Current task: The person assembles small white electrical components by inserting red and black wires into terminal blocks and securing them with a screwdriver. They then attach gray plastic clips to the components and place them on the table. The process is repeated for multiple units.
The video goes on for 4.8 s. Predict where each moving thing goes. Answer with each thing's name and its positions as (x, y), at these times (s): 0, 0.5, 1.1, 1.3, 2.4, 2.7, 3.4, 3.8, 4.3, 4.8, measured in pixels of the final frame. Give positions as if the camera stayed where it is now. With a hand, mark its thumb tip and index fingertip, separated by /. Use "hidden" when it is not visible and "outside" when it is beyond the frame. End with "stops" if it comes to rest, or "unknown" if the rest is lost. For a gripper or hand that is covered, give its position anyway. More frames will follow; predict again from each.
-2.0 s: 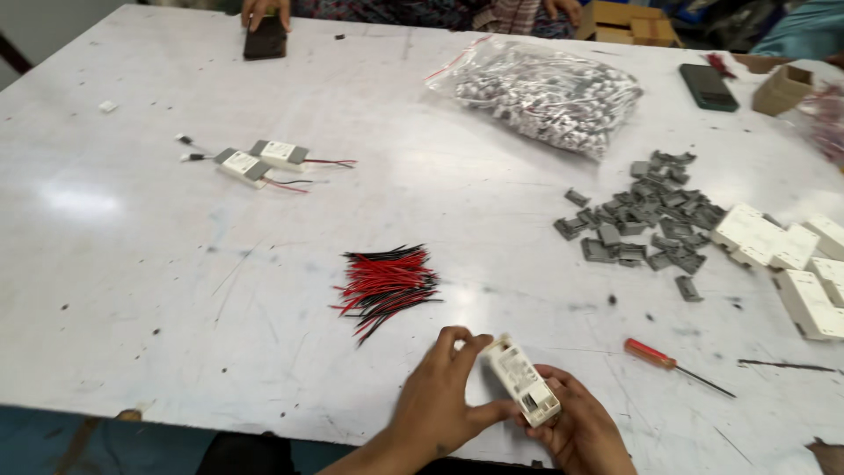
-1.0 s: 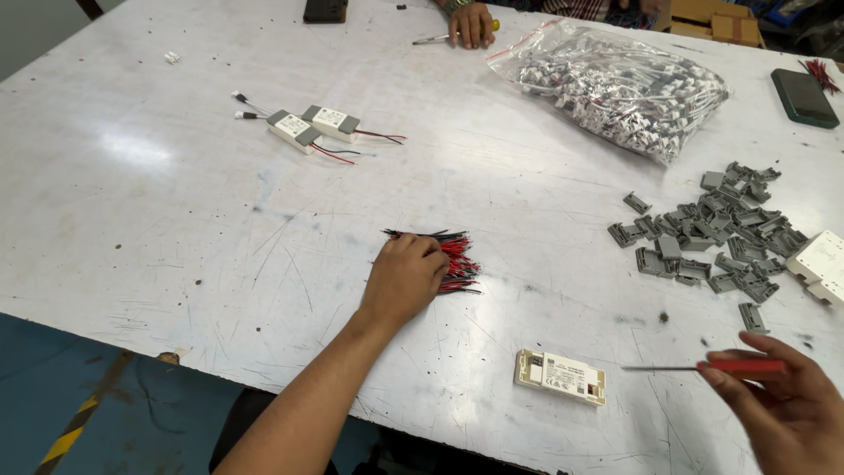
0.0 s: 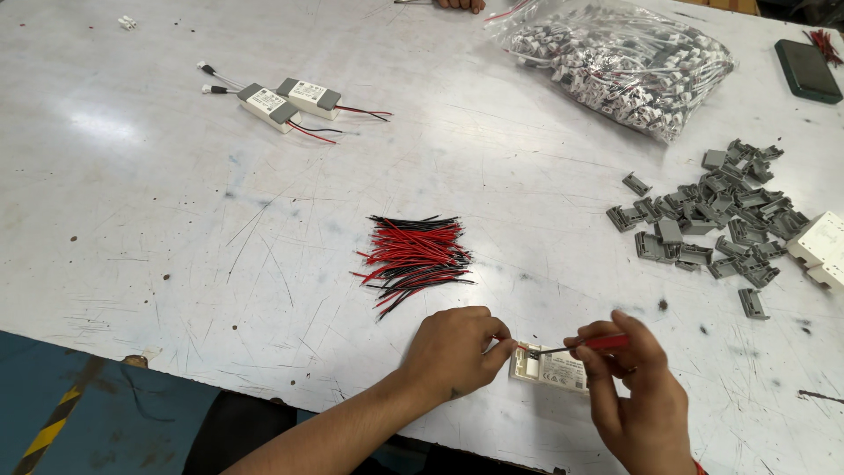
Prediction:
white LED driver module: (553, 369) (553, 369) (553, 369) (553, 369) (553, 369) (553, 369) (553, 369) (553, 369) (559, 371) (524, 173)
red-handled screwdriver: (589, 344) (586, 344) (586, 341) (619, 338) (627, 351) (601, 350) (588, 348) (587, 348) (587, 337) (735, 383)
red wire: (518, 346) (528, 346) (531, 348) (488, 331) (488, 331) (488, 331) (488, 331) (488, 331) (486, 308) hidden
black wire: hidden hidden hidden hidden (475, 252) (536, 358) (525, 355) (532, 357) (537, 356) hidden
left hand: (512, 347)/(502, 347) (519, 350)/(506, 352) (522, 354)/(510, 351) (454, 277)/(451, 277) (461, 268)/(458, 264) (521, 367)/(512, 362) (510, 360)/(507, 355) (517, 361)/(509, 359) (513, 358)/(512, 358) (487, 156)/(485, 156)
right hand: (585, 357)/(617, 312) (576, 355)/(603, 316) (577, 353)/(604, 312) (611, 346)/(650, 303) (628, 360)/(670, 320) (604, 362)/(640, 319) (583, 359)/(608, 318) (580, 361)/(604, 318) (593, 350)/(620, 305) (732, 390)/(782, 354)

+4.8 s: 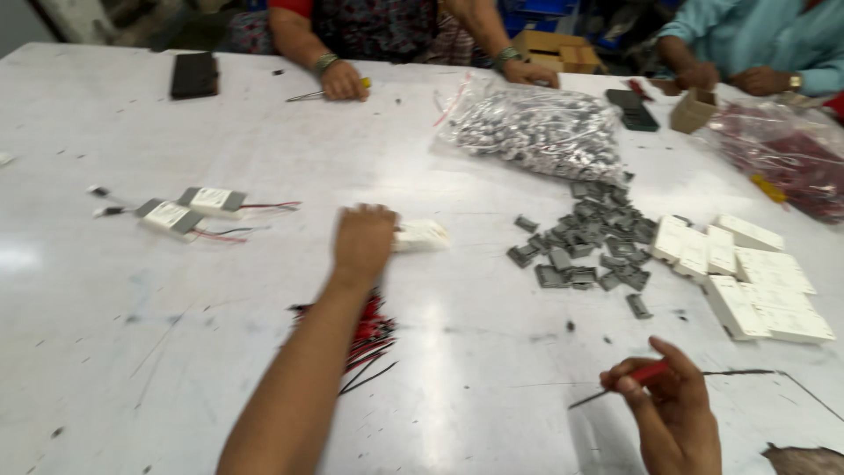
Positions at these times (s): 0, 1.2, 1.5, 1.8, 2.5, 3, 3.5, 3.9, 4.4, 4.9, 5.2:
white LED driver module: (417, 236) (324, 104) stops
red-handled screwdriver: (630, 380) (577, 439) (616, 402) (580, 388) (559, 370) (611, 435) (551, 376) (531, 344) (523, 356) (515, 368) (513, 376)
white LED driver module: hidden (568, 391) (539, 391) (529, 387) (504, 348) (501, 346) (501, 346) (486, 345) (507, 352) (485, 365) (474, 366)
white LED driver module: hidden hidden (569, 426) (561, 418) (527, 384) (536, 393) (513, 408) (491, 411) (487, 403) (483, 401) (475, 404)
white LED driver module: hidden (549, 468) (533, 467) (530, 463) (476, 430) (461, 424) (468, 447) (479, 446) (480, 441) (485, 438) (480, 442)
left hand: (388, 223)/(387, 223) outside/(525, 429) outside/(519, 440) outside/(512, 442) (455, 376)/(438, 441) (440, 457)/(437, 394) outside/(460, 371) (478, 474)/(471, 379) outside/(453, 365) (491, 467)/(451, 362) (459, 432)/(435, 369)
right hand: (631, 387)/(656, 345) (542, 434)/(570, 393) (569, 446)/(558, 368) (569, 454)/(534, 353) (530, 418)/(536, 338) (554, 367)/(547, 390) (525, 372)/(544, 394) (506, 363)/(509, 329) (510, 328)/(524, 349) (494, 415)/(493, 331) (503, 431)/(492, 341)

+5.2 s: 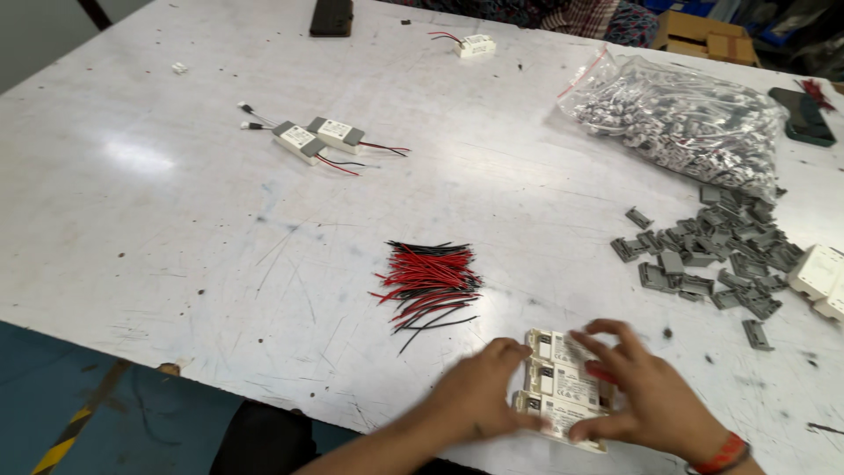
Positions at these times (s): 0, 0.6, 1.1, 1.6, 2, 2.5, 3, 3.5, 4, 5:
red-handled screwdriver: (599, 372) (706, 390) (643, 336) (603, 324) (603, 326) (602, 326) (639, 326) (631, 351) (608, 367) (602, 372)
red wire: hidden hidden hidden hidden hidden hidden hidden (505, 290) (545, 359) (551, 360)
left hand: (531, 406)/(517, 341) (458, 273)/(456, 268) (534, 326)/(527, 326) (539, 340)/(533, 340) (540, 342)/(532, 342) (544, 344)/(544, 338) (456, 281)/(455, 279) (488, 303)/(493, 298) (538, 369)/(526, 367) (541, 379)/(531, 380)
right hand: (576, 421)/(582, 332) (699, 386)/(734, 351) (638, 342)/(686, 298) (596, 330)/(629, 290) (596, 331)/(628, 293) (593, 328)/(625, 293) (631, 329)/(671, 291) (626, 355)/(668, 319) (600, 372)/(635, 334) (589, 378)/(620, 344)

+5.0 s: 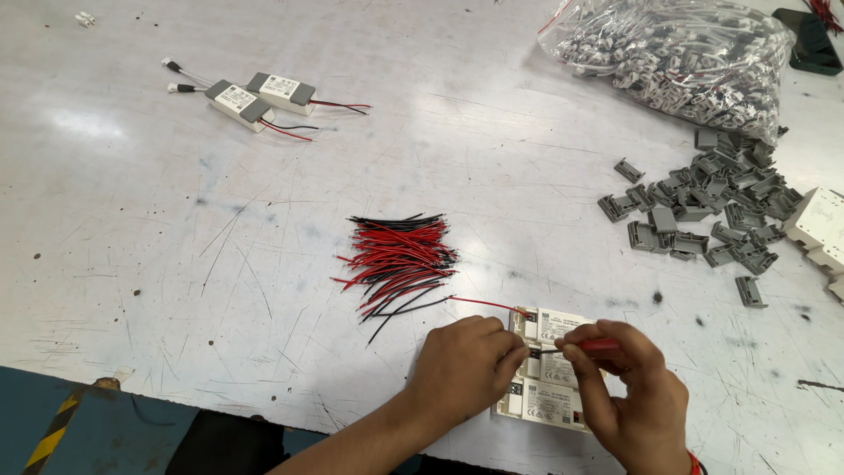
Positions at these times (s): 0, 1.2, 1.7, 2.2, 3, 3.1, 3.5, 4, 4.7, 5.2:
red-handled screwdriver: (587, 347) (630, 350) (604, 353) (598, 350) (578, 372) (576, 374) (570, 379) (548, 303) (514, 291) (548, 346)
red wire: (527, 350) (488, 340) stops
red wire: hidden hidden hidden hidden hidden hidden hidden (477, 347) (491, 321) (493, 327)
left hand: (522, 357)/(512, 357) (420, 255)/(416, 253) (426, 255)/(425, 252) (440, 245)/(436, 243) (478, 302)/(481, 294) (480, 316)/(483, 308) (417, 247)/(418, 242) (487, 304)/(490, 302) (447, 269)/(450, 254) (478, 270)/(434, 306)
right hand: (573, 353)/(606, 317) (626, 355)/(673, 320) (598, 358)/(637, 321) (591, 354)/(631, 318) (569, 381)/(603, 343) (568, 381)/(600, 344) (566, 388)/(596, 349) (526, 305)/(520, 292) (483, 286)/(474, 291) (505, 337)/(508, 342)

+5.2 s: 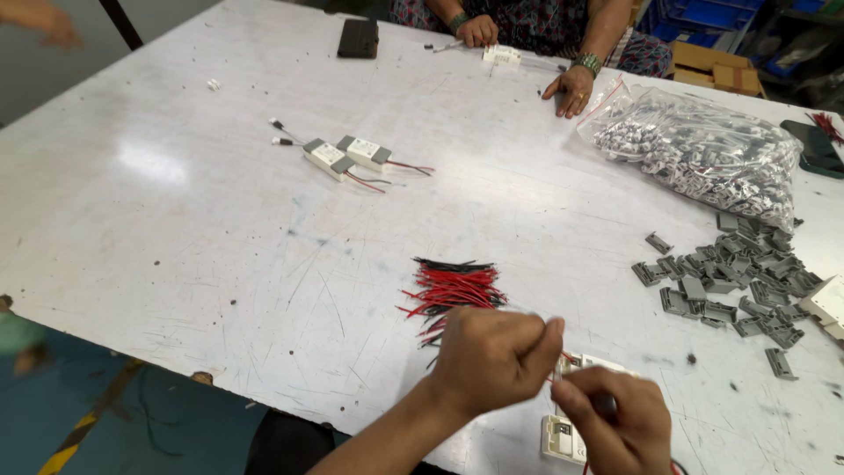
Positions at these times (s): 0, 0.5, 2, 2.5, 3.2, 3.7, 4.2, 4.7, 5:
red-handled screwdriver: (604, 402) (589, 274) (615, 225) (558, 177) (684, 242) (755, 429) (763, 434) (676, 376) (660, 367)
red wire: (554, 376) hidden (465, 250) stops
black wire: hidden hidden hidden hidden hidden (489, 340) (494, 341) (577, 368) (575, 373)
handful of gray plastic clips: hidden (701, 287) (601, 194) (544, 172) stops
left hand: (560, 317)/(516, 344) (496, 293)/(474, 302) (503, 367)/(498, 333) (496, 378)/(498, 359) (474, 365)/(479, 350) (474, 334)/(465, 330) (474, 328)/(475, 330) (575, 371)/(563, 367) (568, 372)/(558, 371)
right hand: (564, 388)/(564, 394) (569, 268)/(568, 261) (615, 232)/(621, 214) (555, 189)/(576, 193) (701, 265)/(689, 270) (715, 438)/(722, 434) (735, 450)/(840, 415) (655, 379)/(736, 342) (640, 375)/(712, 330)

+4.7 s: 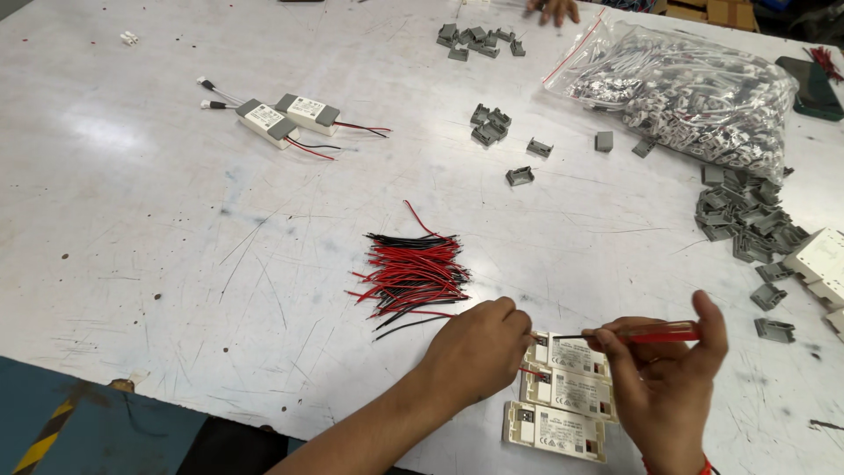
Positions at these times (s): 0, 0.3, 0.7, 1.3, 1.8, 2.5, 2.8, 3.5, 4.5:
red-handled screwdriver: (633, 335) (617, 328) (610, 334) (597, 334) (604, 336) (592, 334) (636, 342) (645, 362) (603, 380)
black wire: (534, 336) (534, 340) (538, 341) (537, 343) (539, 342) (547, 342) (497, 320) stops
left hand: (530, 340)/(520, 337) (525, 341)/(516, 340) (526, 344)/(517, 343) (520, 346)/(515, 344) (521, 344)/(516, 342) (521, 352)/(523, 348) (459, 298)/(455, 302) (439, 311)/(432, 309) (512, 354)/(527, 341)
right hand: (613, 340)/(694, 296) (598, 337)/(669, 284) (591, 340)/(653, 290) (581, 345)/(629, 295) (586, 344)/(635, 301) (578, 346)/(614, 299) (610, 343)/(672, 302) (631, 362)/(700, 327) (590, 385)/(639, 342)

